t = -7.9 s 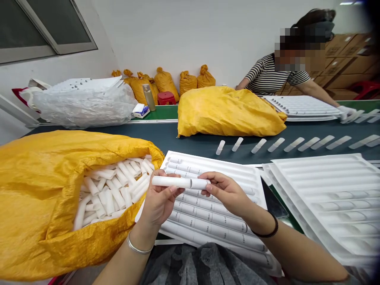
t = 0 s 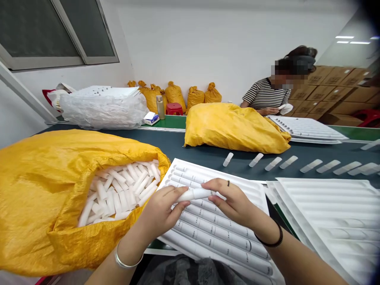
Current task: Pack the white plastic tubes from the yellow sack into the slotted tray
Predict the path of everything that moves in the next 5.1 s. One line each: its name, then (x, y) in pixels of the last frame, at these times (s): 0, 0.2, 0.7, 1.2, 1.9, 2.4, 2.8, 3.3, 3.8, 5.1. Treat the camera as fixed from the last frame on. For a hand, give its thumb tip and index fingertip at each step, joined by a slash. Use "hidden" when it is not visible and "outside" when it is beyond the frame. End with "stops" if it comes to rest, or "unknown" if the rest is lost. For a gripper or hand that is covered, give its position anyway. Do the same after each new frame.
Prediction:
white plastic tube: hidden hidden hidden hidden (168, 173) (178, 182) (180, 195) (187, 177) hidden (222, 160)
white printed tube: hidden hidden hidden hidden (201, 176) (201, 178) (198, 189) hidden hidden hidden
left hand: (186, 203)/(189, 190) (183, 200)/(190, 187) (190, 203)/(193, 184) (146, 176)/(141, 170) (167, 178)/(164, 170) (179, 184)/(178, 180) (186, 198)/(191, 195) (177, 189)/(177, 177) (144, 186)/(145, 181) (179, 194)/(181, 183)
right hand: (212, 198)/(202, 187) (209, 193)/(201, 189) (203, 196)/(196, 192) (217, 160)/(219, 159) (203, 181)/(200, 176) (209, 182)/(199, 173) (207, 193)/(199, 187) (203, 173)/(198, 168) unknown

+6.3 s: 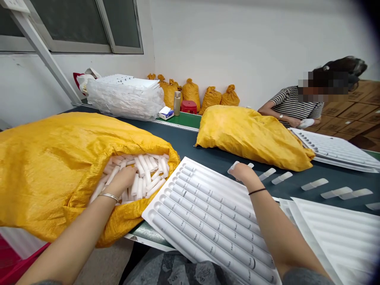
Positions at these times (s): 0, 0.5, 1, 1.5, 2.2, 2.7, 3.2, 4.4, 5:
white plastic tube: (233, 167) (273, 176) stops
white plastic tube: hidden hidden (178, 184) (188, 186) (197, 190) (205, 176) (233, 168) (254, 172) (254, 172)
white printed tube: hidden hidden (199, 182) (213, 188) (210, 189) hidden hidden hidden hidden
white plastic tube: hidden hidden hidden hidden hidden hidden (145, 185) (179, 193) (186, 200)
left hand: (137, 172)/(137, 171) (141, 188)/(141, 181) (174, 186)/(176, 179) (185, 189)/(180, 179) (190, 197)/(197, 185) (170, 193)/(167, 174) (147, 186)/(148, 179) (178, 196)/(181, 179) (180, 206)/(177, 180)
right hand: (225, 169)/(228, 171) (190, 168)/(192, 166) (203, 184)/(199, 178) (218, 191)/(213, 182) (214, 191)/(207, 183) (211, 182)/(210, 176) (224, 169)/(227, 171) (200, 196)/(192, 186) (193, 193)/(191, 187)

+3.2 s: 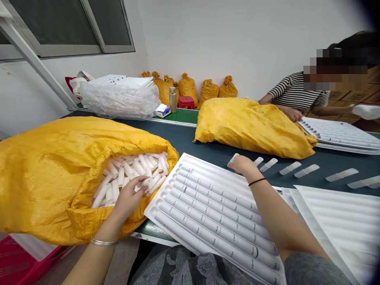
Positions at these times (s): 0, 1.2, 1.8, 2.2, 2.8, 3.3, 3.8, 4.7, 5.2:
white plastic tube: (233, 161) (250, 163) stops
white plastic tube: (144, 184) (174, 189) (182, 196) (235, 159) (245, 160) stops
white plastic tube: hidden hidden hidden hidden (152, 179) (221, 191) (207, 188) (203, 185) (210, 177)
white printed tube: hidden hidden hidden hidden hidden (228, 192) (221, 189) (215, 188) hidden
left hand: (147, 185)/(148, 178) (176, 193)/(179, 175) (180, 202)/(176, 177) (123, 174)/(125, 169) (156, 181)/(153, 175) (205, 197)/(211, 184) (194, 195)/(198, 184) (183, 189)/(197, 183) (170, 184)/(171, 165)
right hand: (224, 162)/(227, 164) (198, 190)/(189, 181) (193, 189)/(190, 182) (226, 159)/(229, 158) (270, 214)/(266, 210) (231, 199)/(227, 188) (226, 194)/(222, 183) (219, 185)/(212, 186) (207, 186)/(207, 180)

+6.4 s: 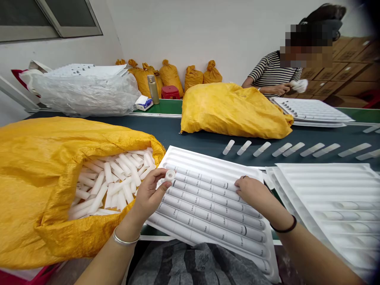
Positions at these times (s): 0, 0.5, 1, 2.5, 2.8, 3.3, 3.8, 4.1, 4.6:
white plastic tube: (170, 176) (192, 190) (187, 191) (237, 149) stops
white printed tube: (234, 188) (212, 187) (209, 188) hidden hidden hidden hidden hidden hidden
white plastic tube: hidden hidden hidden (153, 176) (179, 180) (178, 187) (182, 188) (188, 188) (206, 158)
white printed tube: hidden hidden hidden (222, 177) (207, 179) (203, 182) (201, 183) (201, 184) hidden
left hand: (168, 182)/(167, 172) (192, 198)/(198, 185) (184, 196)/(187, 188) (154, 177)/(146, 168) (179, 183)/(174, 176) (180, 192)/(181, 180) (177, 196)/(182, 181) (180, 196)/(189, 182) (176, 197)/(177, 178)
right hand: (242, 190)/(241, 192) (216, 196)/(208, 185) (216, 194)/(208, 183) (225, 181)/(222, 178) (212, 185)/(206, 173) (211, 186)/(202, 176) (207, 178)/(201, 181) (204, 181)/(198, 183) (211, 165)/(211, 161)

